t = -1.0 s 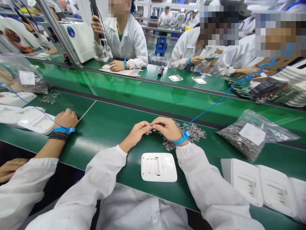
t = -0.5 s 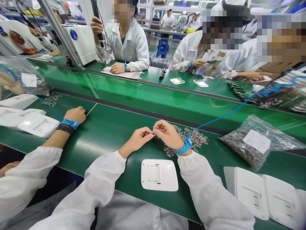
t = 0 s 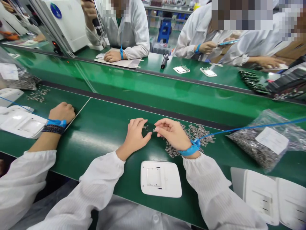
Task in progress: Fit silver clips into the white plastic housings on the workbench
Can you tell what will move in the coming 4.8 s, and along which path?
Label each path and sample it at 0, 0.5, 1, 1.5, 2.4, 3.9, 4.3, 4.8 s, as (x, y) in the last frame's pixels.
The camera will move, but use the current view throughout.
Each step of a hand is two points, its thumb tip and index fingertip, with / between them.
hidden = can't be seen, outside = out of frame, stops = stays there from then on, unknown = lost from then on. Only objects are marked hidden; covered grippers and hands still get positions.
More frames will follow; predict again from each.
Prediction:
white plastic housing: (161, 179) (161, 179) (160, 184) (154, 181) (151, 180) (151, 183) (147, 180) (111, 139)
white plastic housing: (259, 195) (259, 195) (259, 195) (259, 195) (259, 195) (259, 195) (259, 195) (235, 188)
left hand: (149, 131)/(148, 123) (145, 135)/(147, 137) (148, 170)/(150, 168) (147, 169)/(152, 165) (149, 169)/(151, 167) (150, 170)/(151, 169) (139, 167)/(140, 165) (115, 139)/(112, 129)
right hand: (154, 129)/(155, 126) (146, 133)/(147, 131) (158, 156)/(155, 159) (160, 173)/(158, 174) (156, 182)/(154, 172) (159, 170)/(155, 165) (164, 175)/(161, 167) (202, 196)/(226, 190)

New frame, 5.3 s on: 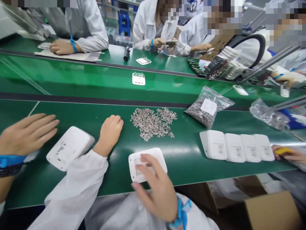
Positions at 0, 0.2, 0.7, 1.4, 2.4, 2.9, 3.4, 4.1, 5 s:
white plastic housing: (147, 164) (145, 165) (145, 165) (149, 164) (146, 167) (146, 167) (150, 167) (150, 162) (151, 159)
left hand: (113, 123)/(117, 127) (74, 143)/(85, 146) (124, 121)/(125, 117) (139, 154)/(142, 151) (128, 166)/(133, 159) (135, 164)/(135, 155) (134, 161)/(135, 155) (136, 160)/(135, 161) (137, 160)/(136, 161)
right hand: (138, 179)/(137, 165) (172, 140)/(171, 140) (172, 136)/(169, 134) (164, 163)/(157, 160) (145, 166)/(142, 167) (139, 159)/(140, 162) (140, 158)/(140, 158) (144, 160)/(143, 161) (147, 163)/(142, 160)

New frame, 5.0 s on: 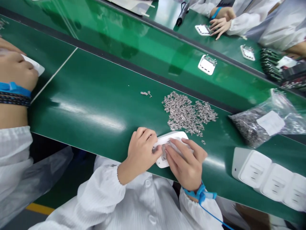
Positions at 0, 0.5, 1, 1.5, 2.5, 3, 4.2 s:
white plastic housing: (167, 148) (169, 148) (169, 148) (169, 149) (167, 154) (166, 155) outside
white plastic housing: (253, 168) (253, 168) (253, 168) (253, 168) (253, 168) (253, 168) (160, 151)
left hand: (158, 144)/(157, 145) (159, 145)/(156, 145) (159, 145)/(159, 147) (160, 144)/(160, 147) (159, 144)/(159, 145) (159, 144)/(160, 145) (155, 145)/(162, 135)
right hand: (169, 152)/(166, 147) (169, 152)/(165, 147) (167, 152)/(165, 147) (169, 152)/(168, 143) (168, 144)/(161, 139) (165, 145)/(159, 140) (206, 141)/(207, 138)

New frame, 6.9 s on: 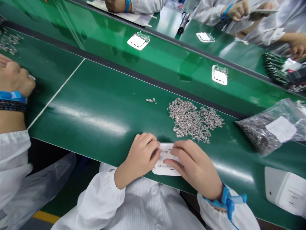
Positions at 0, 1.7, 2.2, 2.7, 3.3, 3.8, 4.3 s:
white plastic housing: (165, 159) hidden hidden (165, 157) (142, 148) stops

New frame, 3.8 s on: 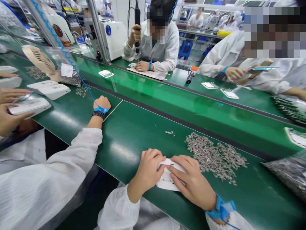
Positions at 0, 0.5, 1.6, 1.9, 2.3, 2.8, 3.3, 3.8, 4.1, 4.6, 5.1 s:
left hand: (162, 163)/(166, 162) (162, 163)/(167, 163) (162, 161)/(165, 162) (162, 162)/(164, 162) (162, 164)/(163, 162) (160, 165)/(162, 162) (160, 160)/(164, 158) (160, 161)/(164, 158) (160, 161)/(164, 159) (160, 160)/(163, 154) (161, 160)/(164, 155)
right hand: (175, 172)/(168, 168) (172, 166)/(166, 160) (170, 161)/(166, 160) (170, 161)/(167, 160) (170, 163)/(167, 163) (169, 163)/(166, 161) (170, 162)/(166, 158) (169, 162)/(166, 159) (168, 161)/(167, 159) (169, 160)/(166, 157) (170, 160)/(165, 157)

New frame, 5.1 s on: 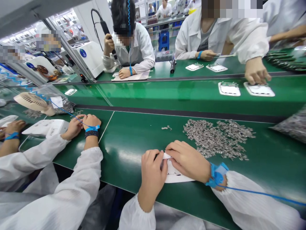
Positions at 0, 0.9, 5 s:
white plastic housing: (173, 169) (172, 165) (61, 141)
left hand: (162, 159)/(164, 153) (163, 159)/(164, 153) (179, 173)/(174, 160)
right hand: (171, 156)/(166, 154) (175, 159)/(171, 164) (212, 143)/(208, 140)

